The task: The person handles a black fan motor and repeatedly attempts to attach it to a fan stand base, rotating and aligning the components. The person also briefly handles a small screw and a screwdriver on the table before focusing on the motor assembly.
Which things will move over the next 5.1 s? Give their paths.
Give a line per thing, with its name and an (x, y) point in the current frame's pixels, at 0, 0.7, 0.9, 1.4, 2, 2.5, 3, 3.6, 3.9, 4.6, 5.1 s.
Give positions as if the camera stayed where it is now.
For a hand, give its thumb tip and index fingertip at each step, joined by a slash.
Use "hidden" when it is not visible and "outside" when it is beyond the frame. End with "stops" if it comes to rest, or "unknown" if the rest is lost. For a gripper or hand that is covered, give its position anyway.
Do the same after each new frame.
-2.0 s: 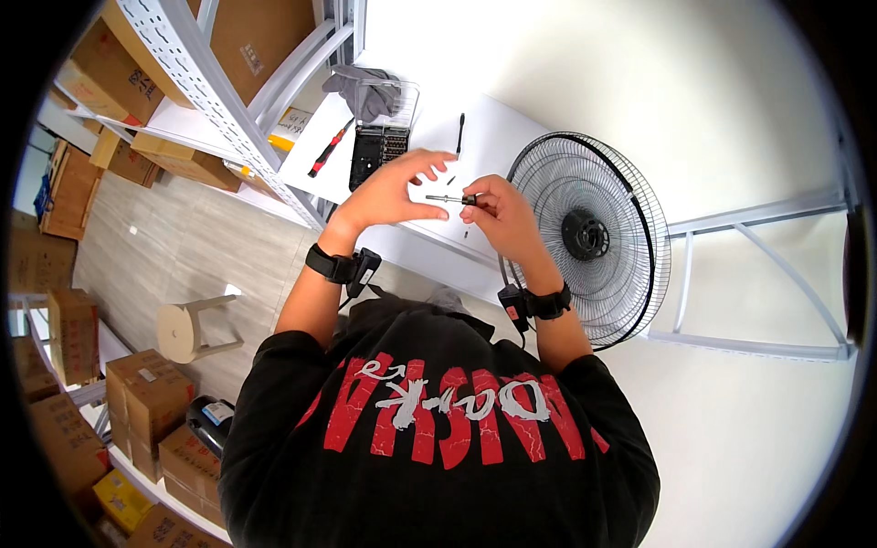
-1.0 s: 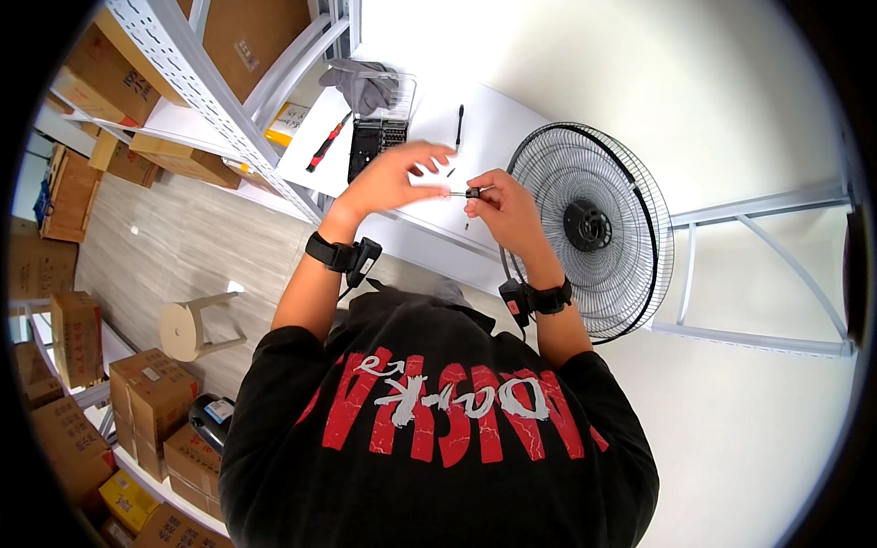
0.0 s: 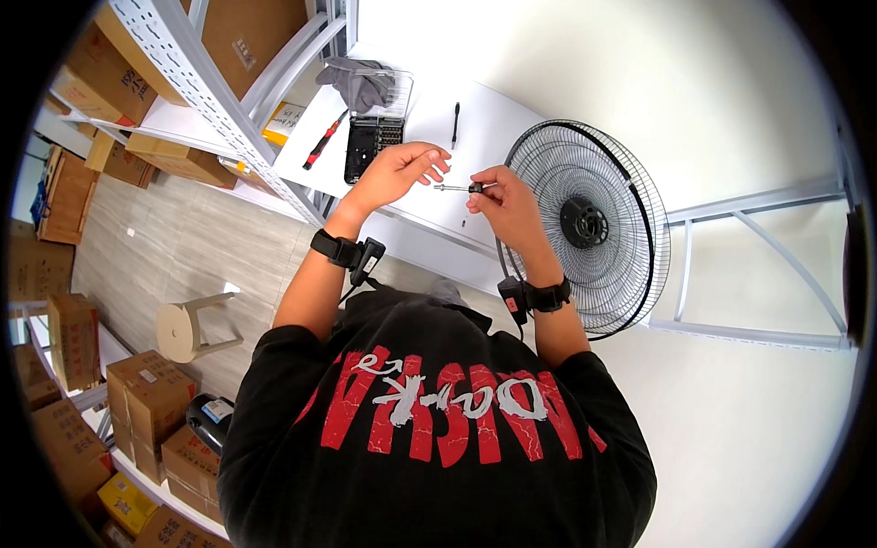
metal bolt with black knob: (466, 188) (467, 190) (468, 189) (470, 188) (470, 185) (469, 185) (464, 183) (463, 174) (463, 179) (456, 177) (449, 172)
left hand: (440, 165)/(449, 159) (434, 158)/(442, 148) (442, 189)/(454, 172) (439, 158)/(449, 161) (442, 165)/(452, 172) (440, 175)/(450, 176) (437, 178)/(442, 185) (433, 169)/(437, 182) (437, 177)/(434, 197) (434, 177)/(428, 197) (429, 175)/(423, 194)
right hand: (473, 197)/(476, 184) (476, 199)/(477, 185) (476, 198)/(477, 184) (478, 197)/(479, 182) (477, 194)/(480, 179) (475, 194)/(476, 180) (472, 181)/(477, 167) (470, 181)/(472, 170) (470, 184)/(469, 169) (464, 175)/(464, 167) (467, 179)/(459, 173)

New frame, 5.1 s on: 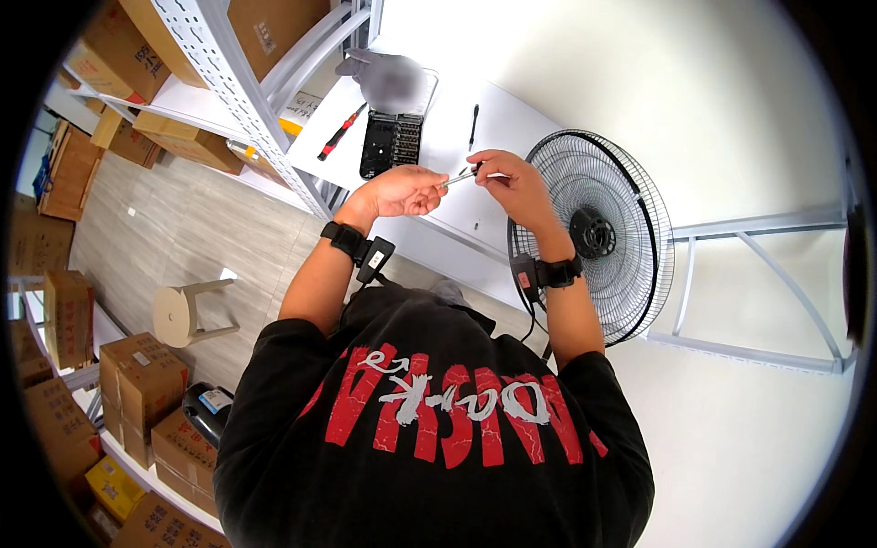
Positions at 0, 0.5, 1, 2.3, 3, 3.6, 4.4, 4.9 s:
metal bolt with black knob: (467, 173) (478, 164) (480, 178) hidden (462, 174) (473, 191) stops
left hand: (447, 174)/(439, 193) (461, 160)/(453, 179) (460, 176)/(452, 195) (437, 190)/(437, 191) (440, 184)/(439, 187) (438, 173)/(440, 175) (415, 212)/(407, 218) (336, 432)/(347, 436)
right hand: (485, 181)/(478, 174) (492, 159)/(489, 149) (493, 171)/(489, 167) (478, 188)/(477, 180) (470, 192)/(465, 187) (526, 220)/(530, 198) (532, 284)/(523, 262) (435, 406)/(416, 390)

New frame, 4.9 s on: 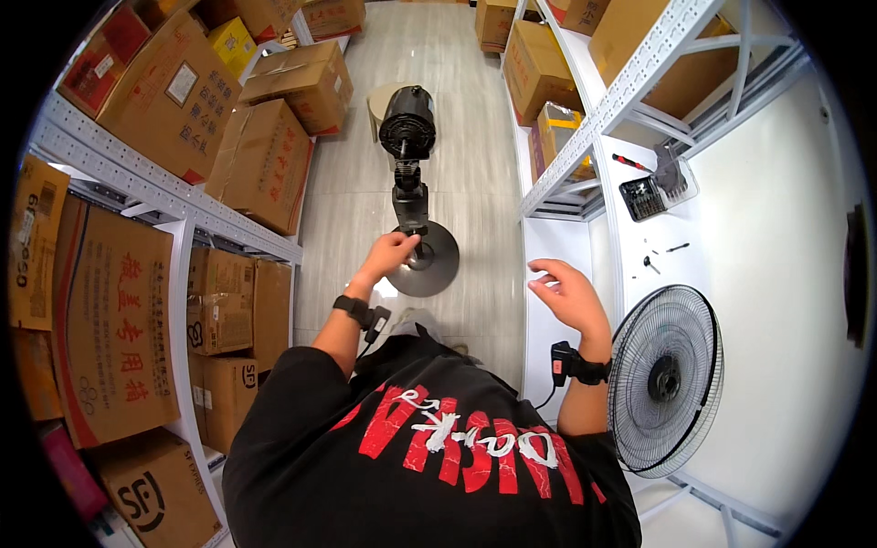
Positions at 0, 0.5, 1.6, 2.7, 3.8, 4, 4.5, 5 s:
black fan motor on pedestal stand: (408, 123) (408, 123) (423, 126) (429, 115) (417, 123) (415, 125) (413, 128) (410, 131)
left hand: (417, 237)/(410, 252) (353, 181)/(361, 186) (402, 125)/(414, 131) (411, 107)/(427, 125) (397, 104)/(423, 119) (394, 108)/(424, 122) (393, 113)/(422, 129) (388, 119)/(417, 136)
right hand: (533, 284)/(534, 267) (457, 181)/(459, 182) (464, 138)/(440, 141) (473, 123)/(448, 128) (448, 113)/(435, 129) (446, 124)/(434, 134) (428, 149)/(430, 154) (406, 199)/(435, 155)

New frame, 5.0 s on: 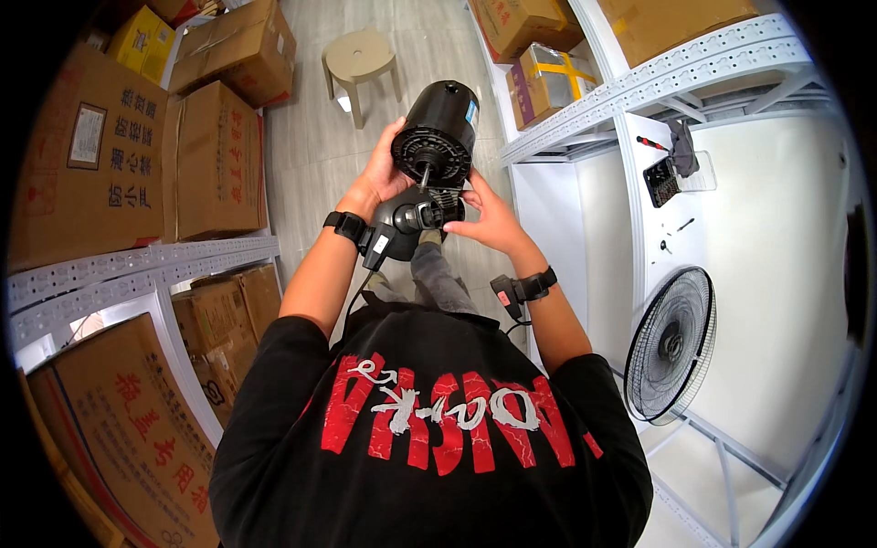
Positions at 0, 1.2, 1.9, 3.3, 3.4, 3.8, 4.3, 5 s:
black fan motor on pedestal stand: (436, 134) (453, 132) (452, 138) (452, 179) (452, 180) (464, 164) (465, 157) (477, 153)
left hand: (400, 116)/(437, 132) (483, 129)/(455, 117) (448, 136)/(464, 108) (405, 167)/(495, 158) (404, 168)/(496, 156) (426, 169)/(503, 141) (421, 164)/(414, 102) (464, 204)/(460, 168)
right hand: (447, 227)/(467, 159) (433, 211)/(447, 180) (434, 214)/(441, 190) (430, 215)/(439, 189) (430, 215)/(439, 187) (486, 190)/(465, 174) (514, 150)/(479, 143) (538, 136)/(498, 141)

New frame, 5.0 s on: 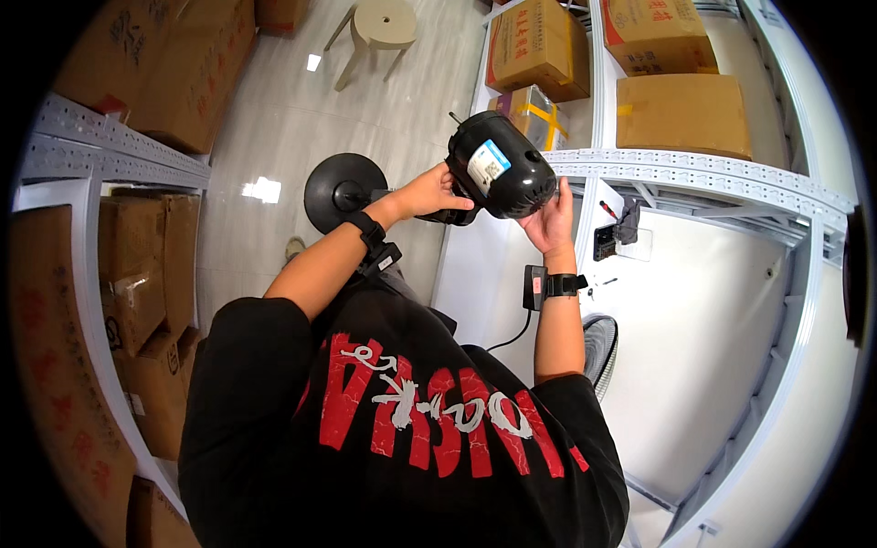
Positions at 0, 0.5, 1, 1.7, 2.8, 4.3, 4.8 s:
black fan motor on pedestal stand: (500, 166) (496, 169) (498, 173) (512, 184) (507, 169) (494, 172) (493, 172)
left hand: (471, 205)/(473, 171) (472, 210)/(471, 175) (477, 211)/(477, 174) (479, 218)/(478, 173) (479, 213)/(472, 184) stops
right hand: (561, 177)/(521, 164) (539, 193)/(519, 176) (532, 207)/(524, 183) (544, 206)/(561, 179) (560, 160)/(531, 159) (530, 145)/(520, 164) (525, 158)/(528, 170)

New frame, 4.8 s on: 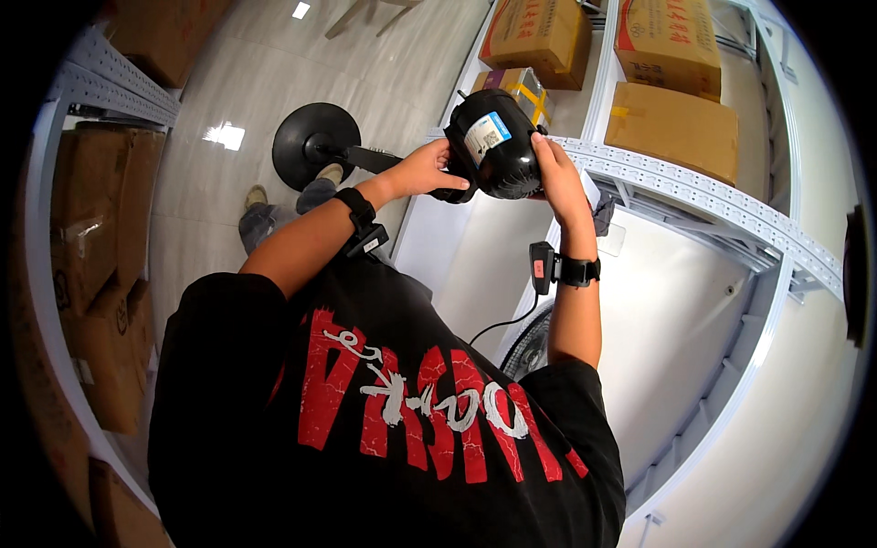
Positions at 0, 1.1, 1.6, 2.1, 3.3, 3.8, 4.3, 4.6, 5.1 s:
black fan motor on pedestal stand: (496, 144) (501, 188) (516, 187) (512, 183) (504, 161) (515, 156) (503, 133) (493, 124) (458, 96)
left hand: (465, 187)/(469, 156) (465, 196)/(478, 149) (463, 186)/(479, 148) (457, 185)/(481, 162) (454, 161)/(476, 152) (467, 164)/(480, 151) (461, 174)/(473, 151) (447, 162)/(463, 138) (446, 159)/(452, 127)
right hand: (537, 136)/(531, 149) (502, 229)/(537, 208) (538, 221)/(535, 205) (523, 218)/(532, 205) (502, 192)/(535, 186) (539, 174)/(538, 180) (530, 157)/(529, 154) (525, 166)/(532, 132) (446, 175)/(447, 159)

